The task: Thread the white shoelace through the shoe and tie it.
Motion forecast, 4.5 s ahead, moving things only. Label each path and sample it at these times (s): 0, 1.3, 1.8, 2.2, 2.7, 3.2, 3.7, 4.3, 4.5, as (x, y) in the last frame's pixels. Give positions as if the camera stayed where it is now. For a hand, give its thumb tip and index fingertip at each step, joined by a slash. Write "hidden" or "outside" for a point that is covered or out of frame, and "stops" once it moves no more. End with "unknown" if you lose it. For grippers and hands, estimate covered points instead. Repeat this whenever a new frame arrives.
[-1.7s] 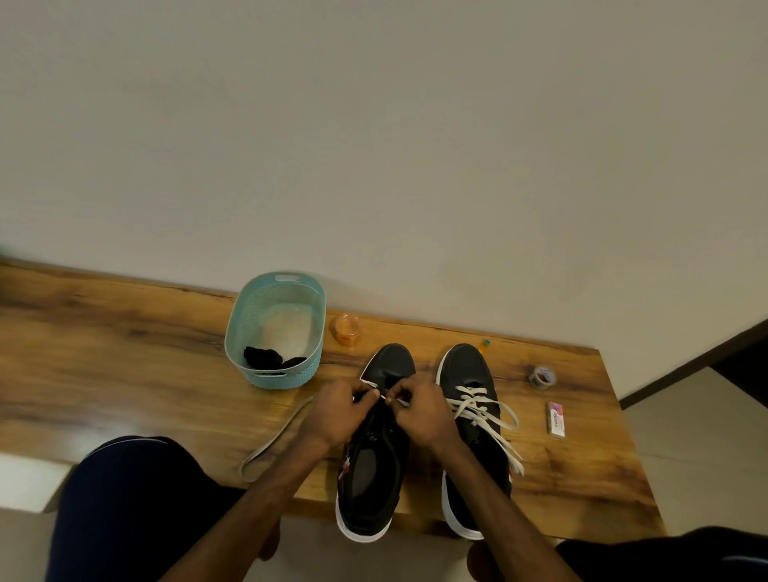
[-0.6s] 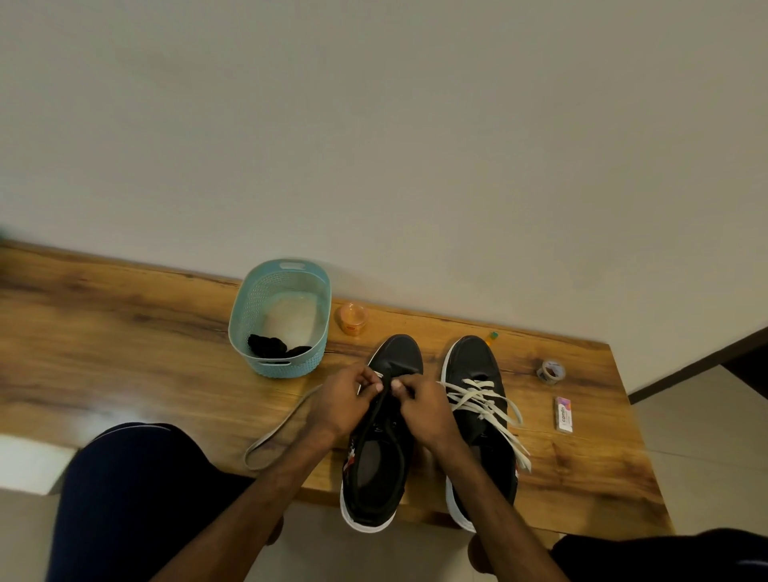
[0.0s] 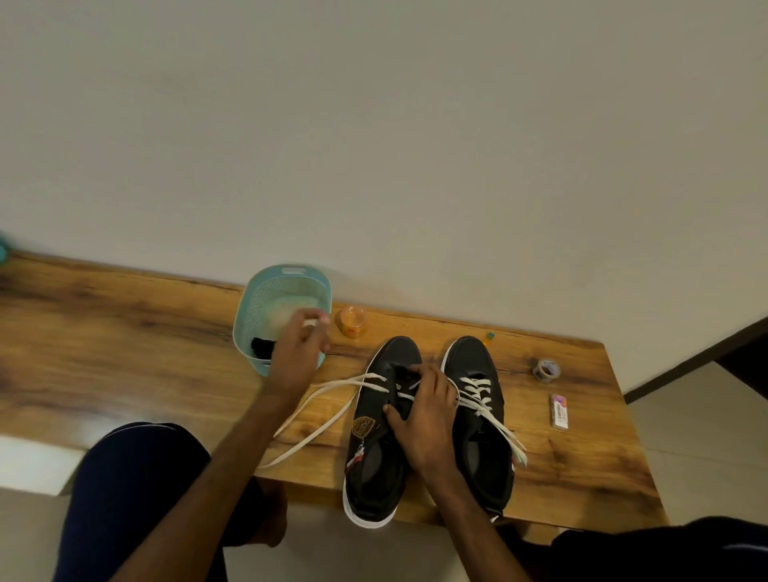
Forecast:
white shoelace: (364, 383) (335, 414) (331, 412) (336, 409) (357, 388) (363, 391) (368, 390) (383, 382) (394, 391)
left hand: (321, 319)/(328, 323) (318, 439)/(312, 448) (309, 440)/(312, 446) (326, 435)/(324, 432) (355, 353)/(364, 350) (350, 322)/(360, 321) (363, 318)/(366, 308) (402, 382)/(406, 378) (407, 396)/(411, 390)
right hand: (386, 406)/(413, 367) (349, 383)/(347, 383) (350, 377)/(347, 378) (353, 374)/(343, 367) (360, 359)/(363, 354) (388, 355)/(389, 346) (384, 441)/(404, 394) (423, 409)/(419, 395) (430, 408)/(421, 394)

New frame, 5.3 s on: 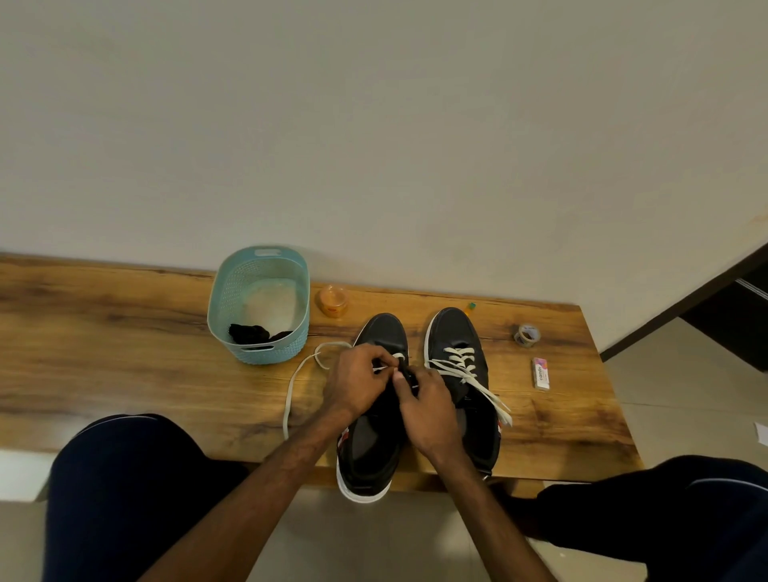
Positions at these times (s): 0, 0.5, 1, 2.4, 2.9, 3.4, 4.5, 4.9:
left hand: (394, 367)/(398, 360) (385, 383)/(364, 341) (366, 405)/(325, 372) (364, 401)/(346, 356) (365, 398)/(347, 361) (376, 382)/(350, 368) (362, 348)/(360, 346) (380, 377)/(380, 374)
right hand: (403, 369)/(396, 370) (424, 352)/(420, 353) (400, 374)/(404, 379) (388, 382)/(399, 383) (408, 380)/(416, 378) (423, 370)/(421, 347) (369, 397)/(388, 384) (402, 389)/(391, 384)

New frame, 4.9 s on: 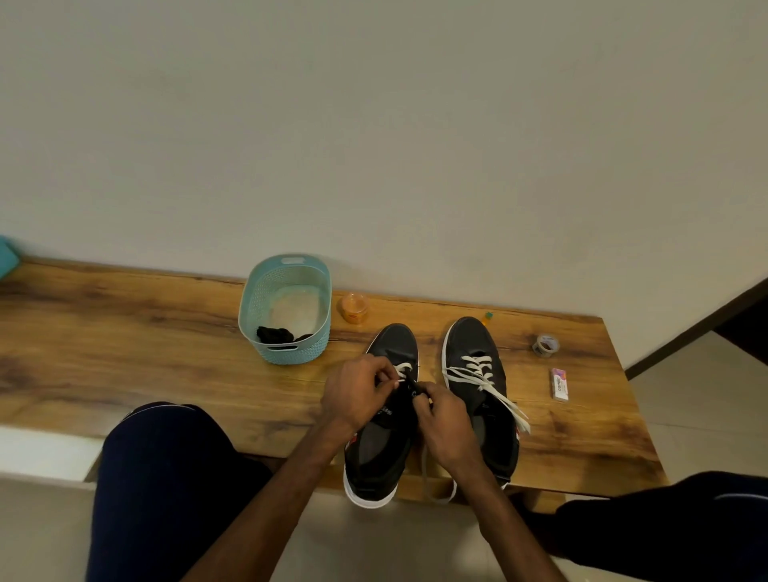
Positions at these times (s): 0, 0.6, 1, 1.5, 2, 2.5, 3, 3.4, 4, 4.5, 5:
white shoelace: (401, 373) (403, 374) (399, 373) (389, 377) (385, 373) (383, 369) (388, 379) (388, 375) (388, 365) (389, 372) (383, 362)
black sneaker with white sole: (383, 415) (380, 415) (371, 407) stops
left hand: (396, 380)/(397, 377) (394, 381)/(398, 375) (386, 380)/(366, 361) (387, 397)/(358, 368) (387, 397)/(349, 366) (385, 399)/(349, 365) (381, 395)/(349, 363) (384, 392)/(351, 363) (387, 393)/(351, 363) (366, 388)/(364, 370) (366, 368)/(360, 362)
right hand: (417, 392)/(407, 387) (412, 385)/(408, 385) (451, 362)/(444, 363) (399, 427)/(396, 430) (385, 384)/(397, 390) (389, 389)/(397, 384) (395, 439)/(396, 439) (398, 383)/(408, 381) (419, 272)/(400, 281) (464, 239)/(444, 247) (386, 336)/(387, 345)

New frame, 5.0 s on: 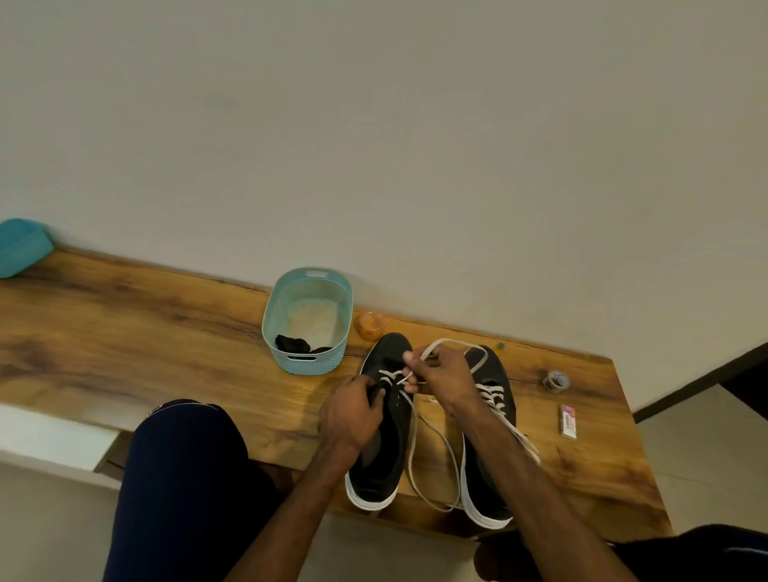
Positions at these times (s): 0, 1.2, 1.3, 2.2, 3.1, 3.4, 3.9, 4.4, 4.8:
white shoelace: (401, 382) (398, 382) (398, 381) (397, 386) (390, 387) (389, 385) (406, 397) stops
left hand: (382, 386)/(376, 379) (374, 383)/(378, 384) (380, 383)/(380, 382) (374, 391)/(372, 392) (319, 392)/(323, 393) (358, 389)/(352, 387) (390, 414)/(376, 391) (387, 411)/(376, 393) (380, 398)/(377, 390)
right hand: (406, 356)/(406, 365) (391, 388)/(403, 381) (392, 388)/(402, 379) (382, 412)/(422, 377) (442, 431)/(439, 412) (437, 425)/(433, 414) (529, 292)/(521, 290) (527, 281)/(518, 276) (519, 285)/(515, 283)

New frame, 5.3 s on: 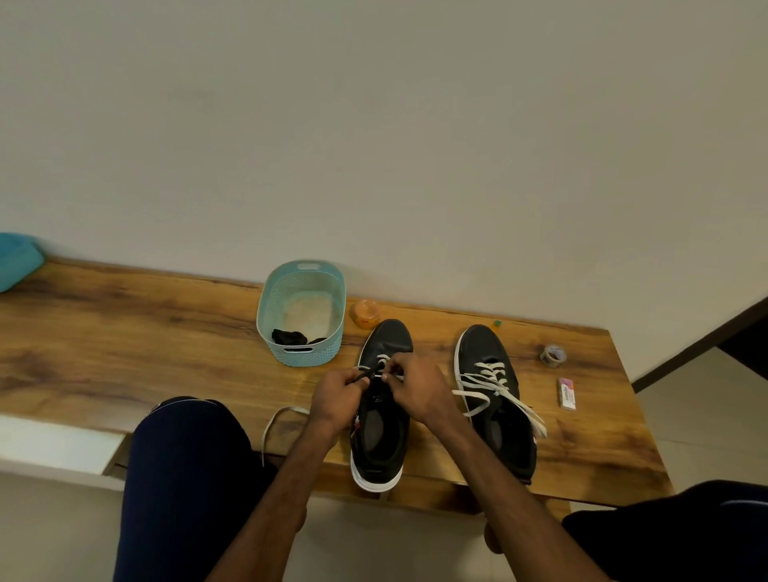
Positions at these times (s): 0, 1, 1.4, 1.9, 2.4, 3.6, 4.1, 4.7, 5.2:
white shoelace: (383, 368) (383, 371) (389, 374) (371, 373) (349, 384) (359, 355) (347, 391) (350, 362) (371, 375)
left hand: (364, 380)/(375, 374) (326, 332)/(333, 329) (369, 374)/(369, 374) (323, 397)/(321, 399) (306, 399)/(310, 391) (327, 287)/(338, 277) (310, 290)/(335, 323) (355, 319)/(374, 341) (366, 327)/(369, 344)
right hand: (384, 375)/(383, 374) (377, 400)/(405, 367) (376, 402)/(407, 372) (378, 398)/(412, 373) (367, 369)/(373, 356) (365, 371)/(362, 384) (361, 377)/(361, 360) (357, 322)/(348, 319) (381, 402)/(394, 377)

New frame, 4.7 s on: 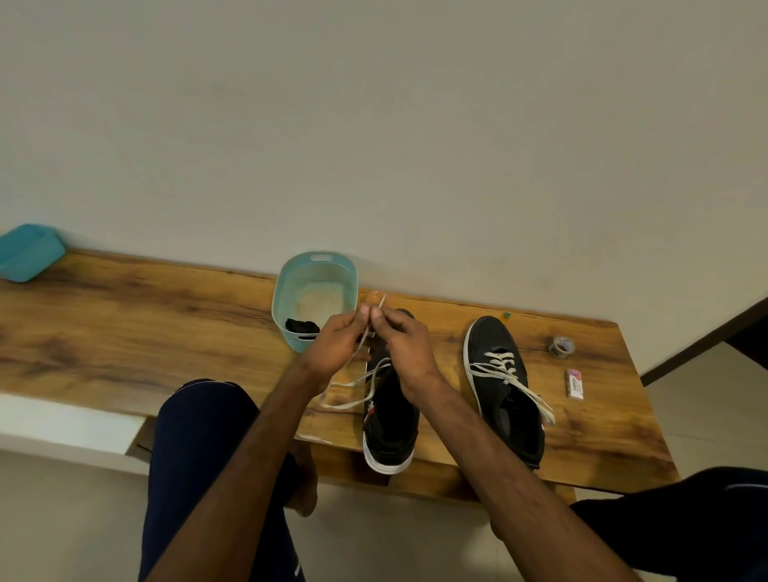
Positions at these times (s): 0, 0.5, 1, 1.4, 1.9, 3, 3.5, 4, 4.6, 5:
white shoelace: (364, 348) (384, 361) (405, 358) (404, 359) (405, 358) (412, 359) (404, 357) (405, 357) (392, 366) (401, 360)
left hand: (369, 307)/(387, 329) (379, 315)/(382, 331) (409, 367)/(403, 354) (411, 368)/(401, 357) (409, 371)/(399, 350) (400, 390)/(359, 363) (370, 345)/(368, 372) (371, 325)/(384, 312) (349, 350)/(348, 338) (402, 379)/(405, 386)
right hand: (371, 310)/(362, 307) (393, 388)/(405, 365) (421, 375)/(414, 368) (422, 375)/(413, 368) (423, 358)/(415, 364) (485, 365)/(486, 373) (447, 386)/(447, 372) (389, 376)/(377, 365) (412, 387)/(411, 385) (405, 383)/(412, 378)

